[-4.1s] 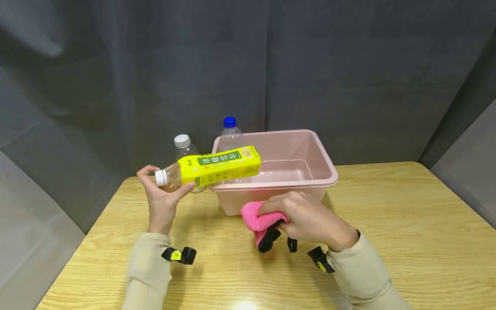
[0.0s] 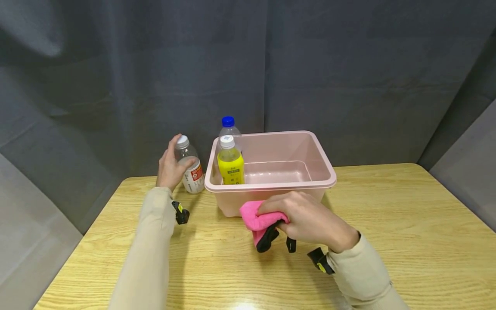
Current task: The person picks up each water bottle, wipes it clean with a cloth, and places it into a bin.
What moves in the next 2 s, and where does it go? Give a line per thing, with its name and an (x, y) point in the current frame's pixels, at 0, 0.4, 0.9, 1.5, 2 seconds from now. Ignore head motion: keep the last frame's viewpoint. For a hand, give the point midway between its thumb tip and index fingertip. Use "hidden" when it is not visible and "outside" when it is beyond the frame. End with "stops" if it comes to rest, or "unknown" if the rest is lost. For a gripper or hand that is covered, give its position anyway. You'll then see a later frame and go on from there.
clear bottle with red and white label: hidden (189, 176) (191, 200) (215, 227) (223, 231)

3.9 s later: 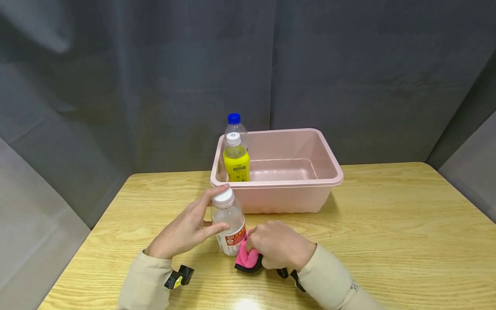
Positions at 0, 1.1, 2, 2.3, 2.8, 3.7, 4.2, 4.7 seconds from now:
pink cloth with black trim: (249, 256) (250, 203) (251, 247) (251, 245) (249, 204) (251, 244) (252, 247) (247, 204)
right hand: (271, 250) (269, 200) (269, 244) (266, 236) (266, 201) (268, 238) (267, 238) (263, 202)

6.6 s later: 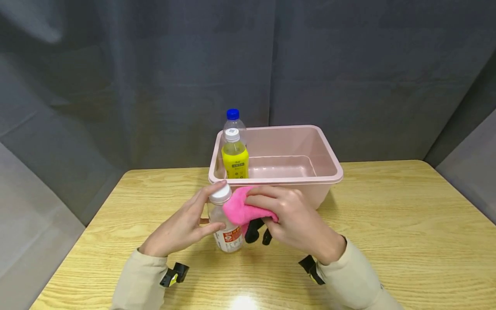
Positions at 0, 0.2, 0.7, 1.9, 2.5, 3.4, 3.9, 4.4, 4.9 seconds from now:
pink cloth with black trim: (246, 209) (241, 203) (242, 207) (247, 210) (258, 203) (251, 209) (247, 251) (250, 231) (247, 200)
right hand: (262, 205) (261, 200) (263, 210) (265, 208) (278, 200) (269, 208) (266, 245) (262, 223) (265, 198)

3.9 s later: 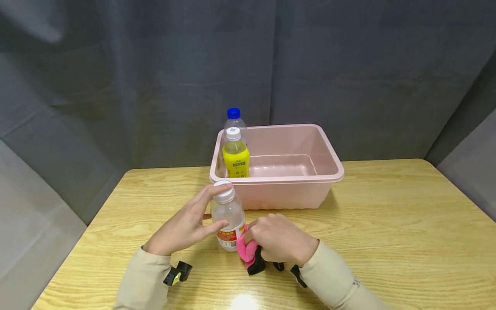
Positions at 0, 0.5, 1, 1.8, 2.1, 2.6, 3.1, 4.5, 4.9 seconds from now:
pink cloth with black trim: (249, 250) (251, 230) (248, 199) (249, 245) (250, 243) (252, 213) (247, 200) (253, 231) (248, 199)
right hand: (267, 243) (264, 222) (266, 197) (268, 237) (267, 237) (265, 207) (263, 199) (264, 225) (262, 199)

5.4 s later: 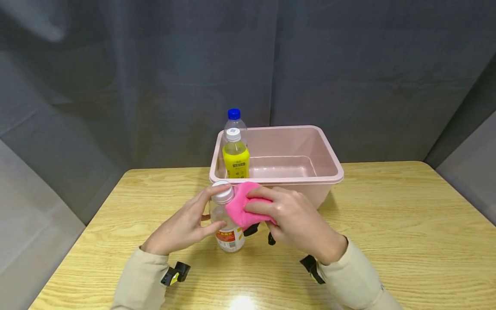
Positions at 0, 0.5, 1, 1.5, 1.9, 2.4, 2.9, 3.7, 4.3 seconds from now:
pink cloth with black trim: (247, 207) (249, 246) (249, 230) (243, 198) (245, 205) (247, 246) (249, 214) (262, 203) (258, 198)
right hand: (264, 209) (266, 241) (262, 223) (262, 196) (263, 208) (265, 242) (263, 211) (282, 199) (278, 195)

